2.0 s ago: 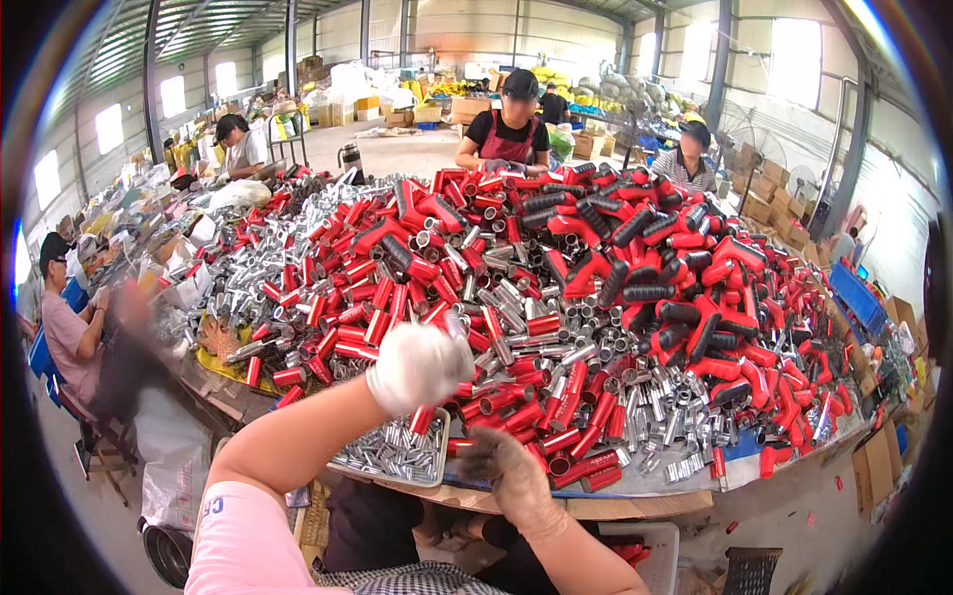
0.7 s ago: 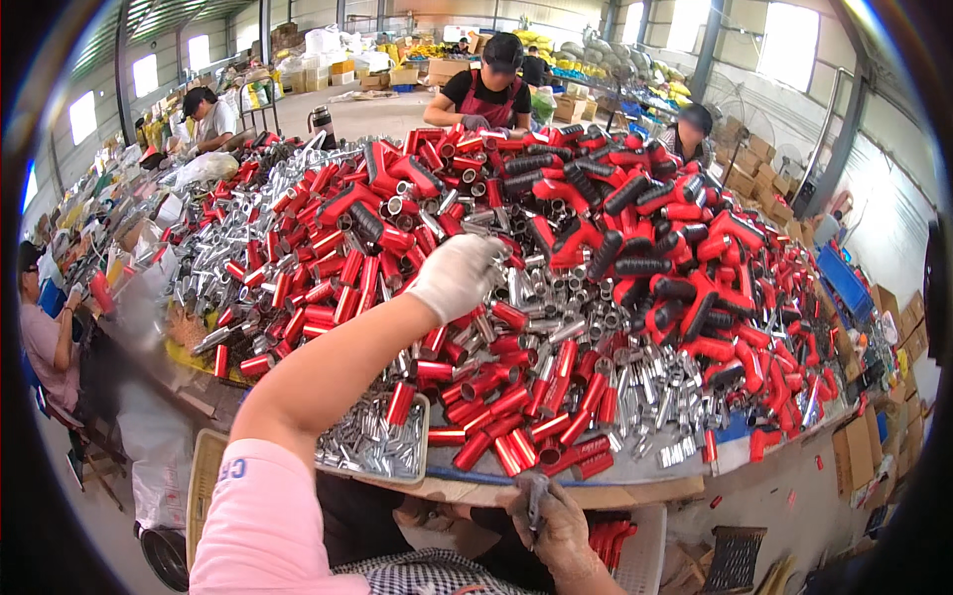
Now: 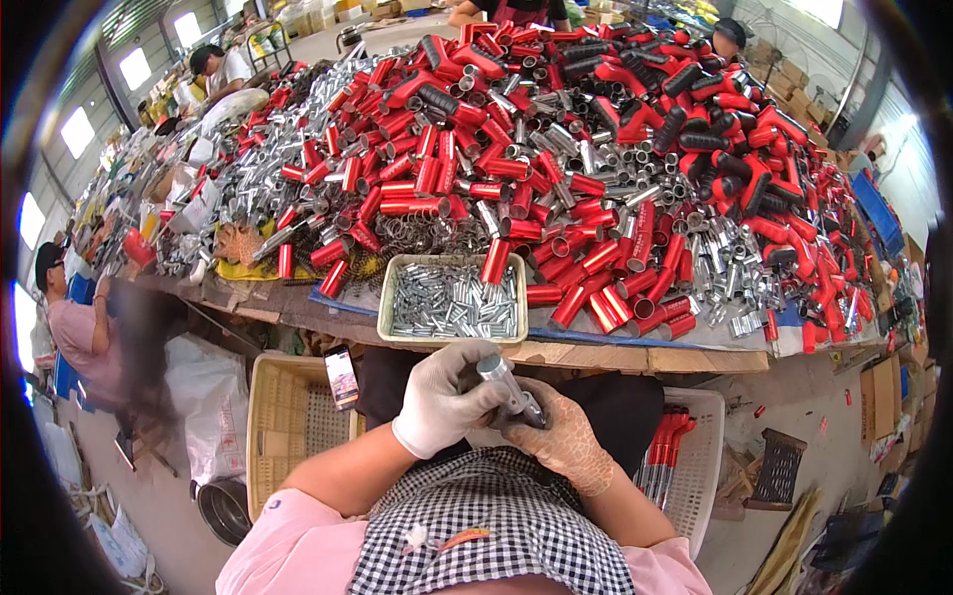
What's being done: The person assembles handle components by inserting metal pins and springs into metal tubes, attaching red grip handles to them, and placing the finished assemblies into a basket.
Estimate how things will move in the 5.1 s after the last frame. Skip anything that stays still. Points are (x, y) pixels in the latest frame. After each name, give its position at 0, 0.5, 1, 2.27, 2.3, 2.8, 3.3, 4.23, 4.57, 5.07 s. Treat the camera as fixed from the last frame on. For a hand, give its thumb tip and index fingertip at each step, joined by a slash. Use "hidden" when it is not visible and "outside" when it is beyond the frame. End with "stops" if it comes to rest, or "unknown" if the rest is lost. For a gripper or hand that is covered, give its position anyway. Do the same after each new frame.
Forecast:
metal tool body with dark lever: (529, 412) (545, 409) (546, 441) hidden hidden (789, 380) (672, 396) (565, 386) (517, 299) (511, 277)
narrow silver metal tube: (499, 381) (461, 416) hidden hidden hidden (809, 403) (650, 375) (522, 353) (489, 254) (490, 236)
left hand: (510, 385)/(499, 357) (462, 378)/(486, 403) (531, 443)/(503, 428) (655, 424)/(652, 409) (654, 424)/(650, 408) (620, 424)/(617, 410) (606, 402)/(611, 365) (415, 315)/(395, 299) (422, 309)/(406, 298) (460, 305)/(453, 281)
right hand: (504, 430)/(513, 380) (541, 435)/(541, 400) (515, 460)/(512, 414) (622, 421)/(618, 396) (615, 427)/(614, 398) (799, 402)/(786, 368) (660, 394)/(653, 382) (560, 397)/(545, 376) (505, 301)/(502, 288) (500, 278)/(507, 268)

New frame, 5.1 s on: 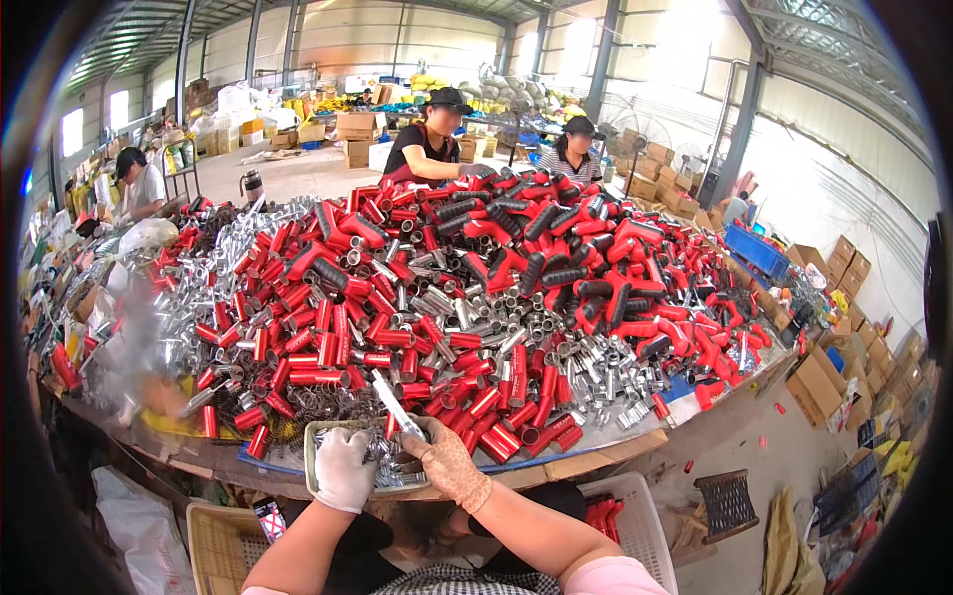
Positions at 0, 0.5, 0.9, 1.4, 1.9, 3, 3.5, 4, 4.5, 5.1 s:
narrow silver metal tube: (389, 400) (390, 403) (389, 398) (395, 399) (399, 396) (402, 400) (414, 400) (404, 407) (395, 419) (409, 409)
left hand: (374, 461)/(364, 442) (385, 462)/(366, 444) (377, 438)/(356, 422) (380, 472)/(390, 440) (357, 477)/(373, 423) (363, 460)/(351, 446) (382, 463)/(366, 456) (347, 436)/(349, 442) (368, 465)/(365, 452) (355, 447)/(362, 438)
right hand: (404, 436)/(408, 425) (404, 443)/(416, 419) (400, 433)/(401, 424) (400, 439)/(404, 422) (401, 444)/(408, 418) (401, 450)/(413, 428) (409, 448)/(411, 423) (398, 451)/(410, 426) stops

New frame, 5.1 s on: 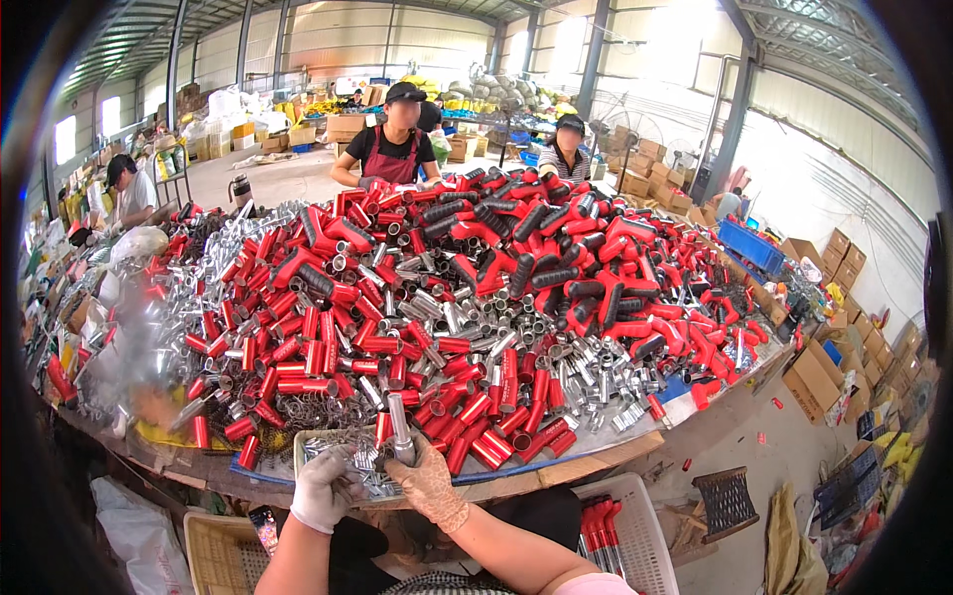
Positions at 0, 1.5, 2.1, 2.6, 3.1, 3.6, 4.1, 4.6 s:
metal tool body with dark lever: (405, 452) (412, 446) (399, 450) (383, 459) (406, 441) (407, 443) (419, 441) (430, 439)
narrow silver metal tube: (398, 416) (414, 415) (394, 419) (366, 431) (402, 413) (406, 415) (420, 418) (436, 417)
left hand: (343, 457)/(351, 447) (360, 465)/(338, 467) (354, 477)/(343, 452) (345, 476)/(339, 455) (360, 472)/(356, 451) (346, 464)/(349, 480) (351, 460)/(358, 469) (374, 477)/(362, 441)
right hand: (386, 460)/(390, 441) (387, 450)/(387, 432) (372, 469)/(380, 445) (366, 481)/(376, 451) (385, 457)/(387, 440) (386, 459)/(391, 434) (403, 451)/(400, 427) (418, 446)/(414, 424)

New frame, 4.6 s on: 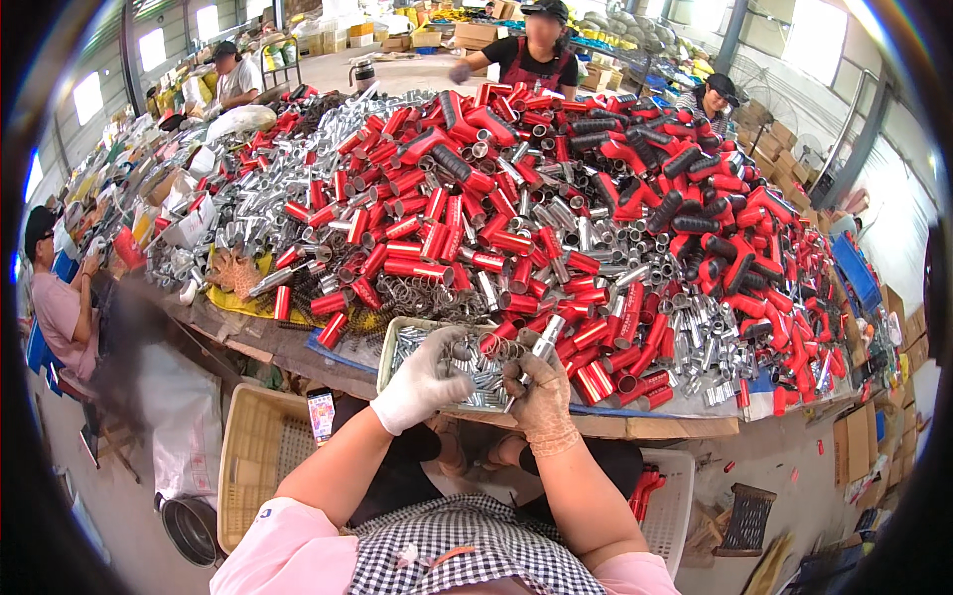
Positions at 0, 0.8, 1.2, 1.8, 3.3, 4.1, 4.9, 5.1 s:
metal tool body with dark lever: (538, 354) (535, 353) (541, 355) (542, 358) (557, 466) (466, 497) (538, 455) (589, 428)
narrow silver metal tube: (551, 332) (547, 330) (553, 333) (557, 333) (499, 460) (439, 500) (517, 448) (554, 408)
coiled metal spring: (497, 351) (508, 348) (514, 349) (516, 352) (494, 459) (437, 501) (533, 427) (555, 408)
left hand: (470, 382)/(465, 340) (463, 375)/(466, 361) (473, 380)/(474, 349) (453, 351)/(472, 382) (479, 482)/(490, 446) (434, 513)/(430, 496) (492, 445)/(512, 432) (561, 352)/(580, 317)
right hand: (524, 358)/(525, 334) (524, 353)/(524, 334) (532, 356)/(528, 334) (533, 358)/(530, 336) (551, 476)/(539, 450) (453, 512)/(451, 490) (516, 467)/(520, 436) (566, 443)/(570, 416)

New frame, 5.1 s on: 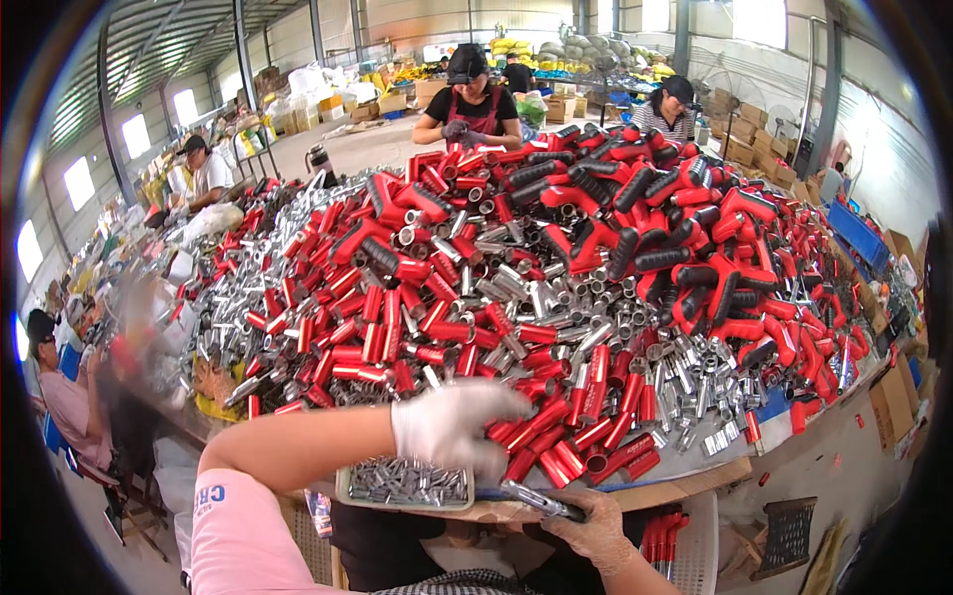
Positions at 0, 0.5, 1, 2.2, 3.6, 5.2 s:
metal tool body with dark lever: (563, 510) (555, 513) (562, 506) (471, 584) (494, 575) outside
wide chrome metal sleeve: hidden hidden hidden (415, 573) (446, 559) (455, 593)
left hand: (505, 449)/(525, 406) (531, 250)/(522, 247) (499, 251)/(499, 245) (381, 566)/(393, 564) (392, 469)/(411, 459) outside/(430, 588)
right hand: (537, 529)/(541, 499) (540, 519)/(543, 496) (542, 518)/(546, 489) outside/(454, 564) (469, 594)/(476, 567) outside/(479, 578)

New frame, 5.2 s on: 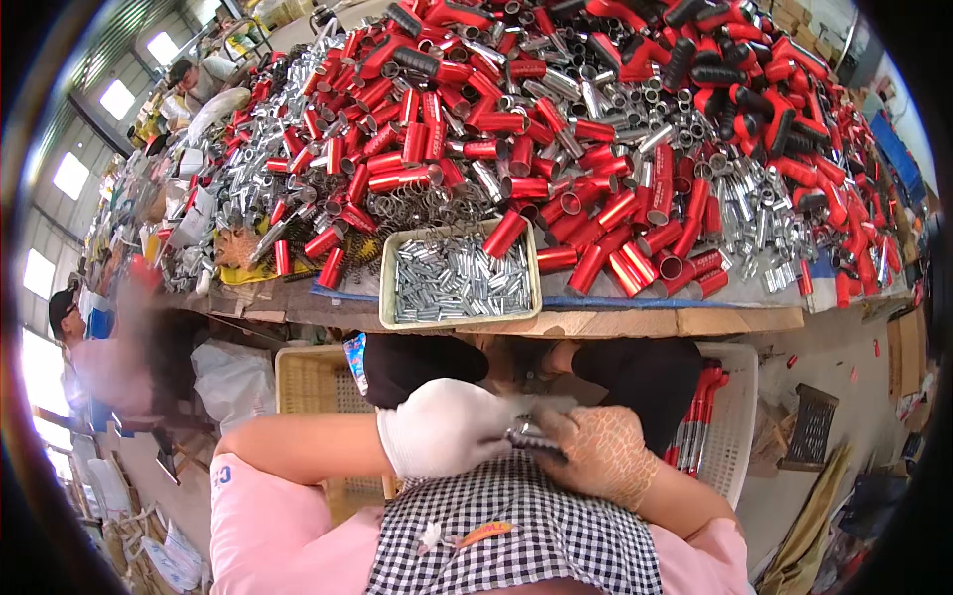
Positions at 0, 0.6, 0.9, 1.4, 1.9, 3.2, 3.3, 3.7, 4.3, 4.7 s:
metal tool body with dark lever: (539, 443) (553, 433) (588, 442) (738, 355) (724, 381) (608, 424) (616, 421) (610, 416) (581, 400) (552, 419)
wide chrome metal sleeve: (520, 433) (519, 425) (559, 431) (732, 311) (697, 334) (564, 391) (573, 384) (572, 375) (548, 342) (514, 387)
shiny red tube: (505, 234) (505, 234) (505, 234) (505, 234) (505, 234) (505, 234) (505, 234) (474, 206) (462, 304) (457, 351)
left hand: (502, 445)/(492, 428) (512, 446)/(491, 422) (520, 438)/(525, 422) (622, 398)/(632, 366) (644, 382)/(662, 314) (553, 337)/(558, 312) (534, 261)/(514, 217) (484, 223)/(478, 176) (472, 316)/(462, 264) (476, 387)/(478, 328)
right hand: (539, 455)/(545, 411) (536, 453)/(540, 405) (589, 450)/(555, 423) (738, 362)/(757, 335) (713, 395)/(729, 353) (605, 455)/(599, 402) (607, 452)/(606, 397) (598, 448)/(600, 390) (575, 420)/(560, 390) (539, 443)/(533, 401)

